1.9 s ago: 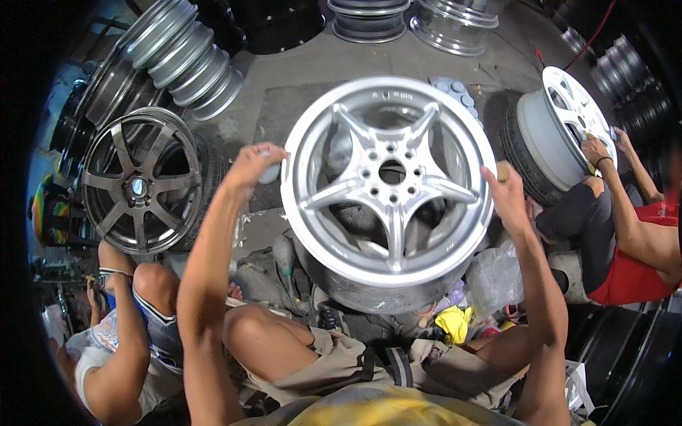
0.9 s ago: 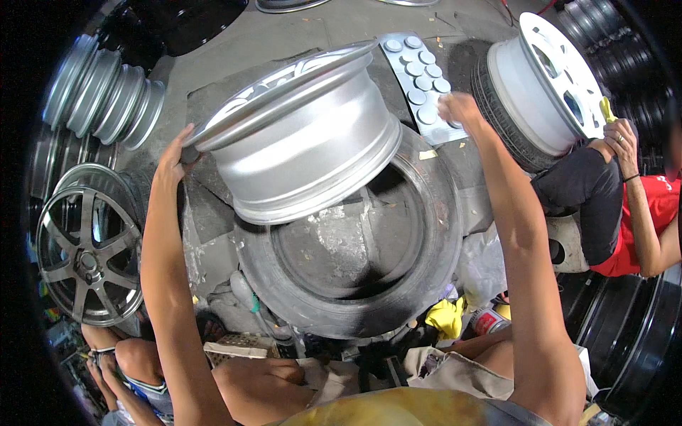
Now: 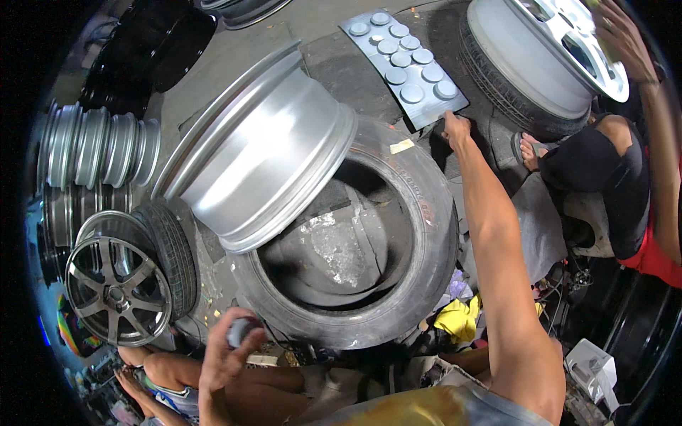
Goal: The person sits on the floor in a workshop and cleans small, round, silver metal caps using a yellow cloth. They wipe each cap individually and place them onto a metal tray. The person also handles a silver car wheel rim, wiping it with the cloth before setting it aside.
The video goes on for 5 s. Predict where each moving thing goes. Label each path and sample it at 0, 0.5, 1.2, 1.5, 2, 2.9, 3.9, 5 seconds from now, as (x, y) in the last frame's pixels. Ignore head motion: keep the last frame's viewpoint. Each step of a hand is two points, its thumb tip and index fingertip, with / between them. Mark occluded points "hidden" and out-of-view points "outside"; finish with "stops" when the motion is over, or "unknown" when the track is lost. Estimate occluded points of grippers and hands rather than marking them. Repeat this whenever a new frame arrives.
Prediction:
flat metal tray of caps: (404, 68) (411, 70) (415, 71) (424, 81) (428, 94) (440, 135) (351, 243) (344, 236)
round silver metal cap: (242, 332) (357, 286) (391, 215) (390, 175) (400, 164) (377, 208) hidden (339, 352)
left hand: (260, 331)/(255, 324) (373, 290)/(367, 281) (410, 212)/(407, 215) (413, 161)/(409, 171) (423, 155)/(414, 164) (398, 204)/(393, 207) (263, 269)/(262, 264) (297, 328)/(366, 332)
right hand: (443, 110)/(450, 119) (458, 101)/(467, 103) (462, 97)/(460, 106) (479, 115)/(475, 119) (483, 132)/(478, 131) (477, 200)/(475, 189) (316, 319)/(327, 319) (399, 330)/(421, 315)

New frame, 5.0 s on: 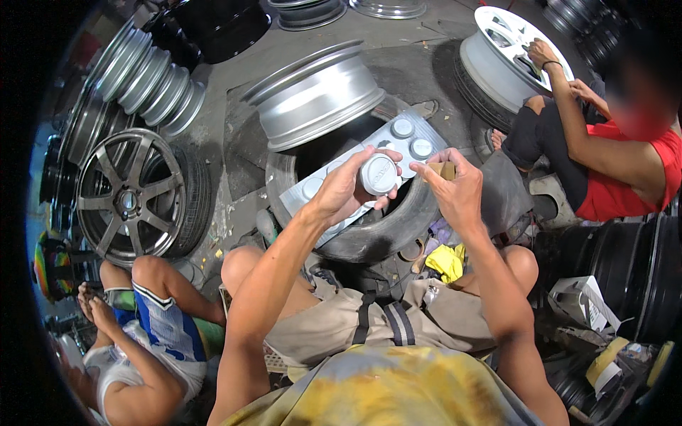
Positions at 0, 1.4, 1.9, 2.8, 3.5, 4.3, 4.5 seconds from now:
round silver metal cap: (378, 175) (387, 171) (384, 173) (375, 153) (385, 143) hidden hidden
round silver metal cap: (402, 128) (402, 128) (402, 128) (402, 128) (402, 128) (416, 106) (418, 113)
left hand: (363, 138)/(398, 160) (378, 139)/(394, 160) (373, 140)/(394, 162) (384, 149)/(383, 148) (397, 141)/(381, 133) (421, 114)/(400, 112) (419, 126)/(402, 108)
right hand: (416, 168)/(428, 164) (401, 182)/(395, 168) (404, 174)/(399, 162) (438, 209)/(439, 205) (430, 218)/(433, 216) (430, 210)/(432, 208) (437, 207)/(440, 205)

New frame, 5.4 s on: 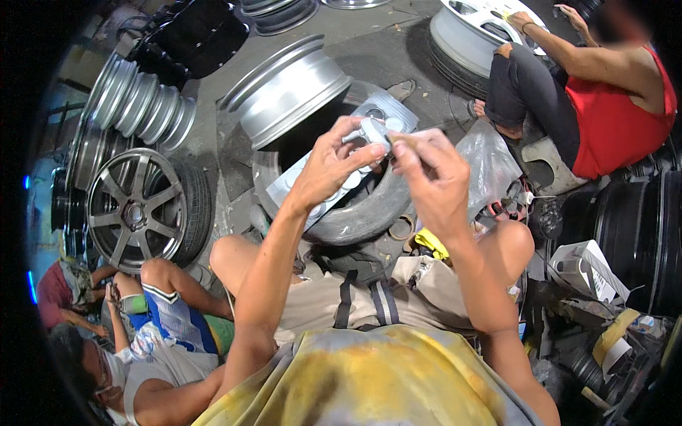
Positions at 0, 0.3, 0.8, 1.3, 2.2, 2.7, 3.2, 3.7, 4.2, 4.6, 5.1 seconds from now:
round silver metal cap: (374, 134) (319, 224) (324, 227) (331, 227) (334, 228) (327, 227) (325, 226) (331, 223) (337, 233) (341, 230) (343, 228)
small yellowish cloth: (403, 141) hidden hidden hidden hidden hidden hidden hidden hidden hidden (381, 204)
left hand: (383, 153)/(381, 132) (311, 204)/(350, 182) (318, 195)/(359, 205) (329, 200)/(363, 205) (321, 202)/(357, 203) (313, 203)/(347, 202) (315, 198)/(348, 198) (323, 196)/(357, 201) (339, 202)/(368, 209) (363, 229)/(360, 210) (367, 224)/(361, 203)
right hand: (399, 155)/(395, 142) (401, 226)/(392, 210) (359, 241)/(347, 223) (354, 243)/(342, 225) (357, 242)/(348, 222) (349, 237)/(343, 222) (357, 242)/(350, 224) (351, 239)/(339, 221) (381, 219)/(375, 201) (358, 230)/(350, 216) (375, 208)/(371, 200)

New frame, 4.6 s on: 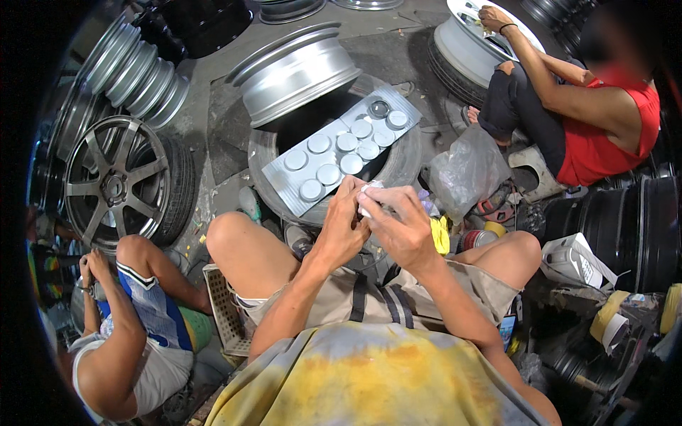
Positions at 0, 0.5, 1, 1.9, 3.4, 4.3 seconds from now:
small yellowish cloth: hidden (398, 182) hidden hidden (404, 194) hidden
right hand: (377, 204)/(373, 188) (392, 185)/(386, 178) (391, 190)/(389, 184) (393, 191)/(392, 173) (394, 197)/(391, 188) (388, 193)/(389, 178)

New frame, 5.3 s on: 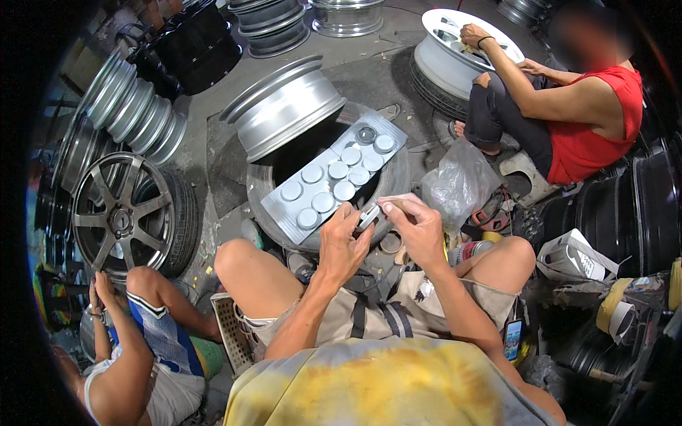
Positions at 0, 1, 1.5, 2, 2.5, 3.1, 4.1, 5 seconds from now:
round silver metal cap: (368, 217) (367, 211) (365, 216) (361, 214) (362, 212) (368, 211) (371, 225) (354, 212)
left hand: (371, 225)/(365, 220) (369, 218)/(362, 222) (376, 227)/(365, 226) (371, 217)/(361, 221) (373, 213)/(369, 219) (372, 222)/(362, 216) (377, 229)/(366, 222) (364, 203)/(363, 197)
right hand: (386, 212)/(382, 201) (372, 227)/(367, 210) (382, 219)/(377, 203) (375, 222)/(373, 206) (380, 214)/(378, 198) (381, 221)/(378, 208) (392, 231)/(382, 212) (394, 236)/(391, 224)

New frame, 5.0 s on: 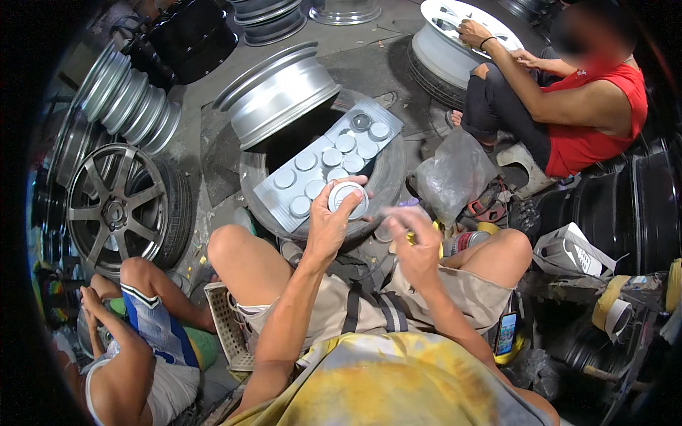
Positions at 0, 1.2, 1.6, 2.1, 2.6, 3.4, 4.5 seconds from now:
round silver metal cap: (347, 199) (350, 211) (359, 216) (354, 209) (349, 209) (356, 210) (334, 159)
left hand: (358, 191)/(358, 184) (331, 181)/(365, 199) (348, 191)/(370, 202) (338, 179)/(365, 199) (324, 179)/(364, 198) (323, 175)/(365, 192) (343, 152)/(342, 152)
right hand: (388, 225)/(385, 212) (371, 232)/(367, 209) (377, 234)/(364, 212) (377, 226)/(367, 206) (358, 232)/(346, 213) (363, 207)/(353, 190) (446, 180)/(442, 176)

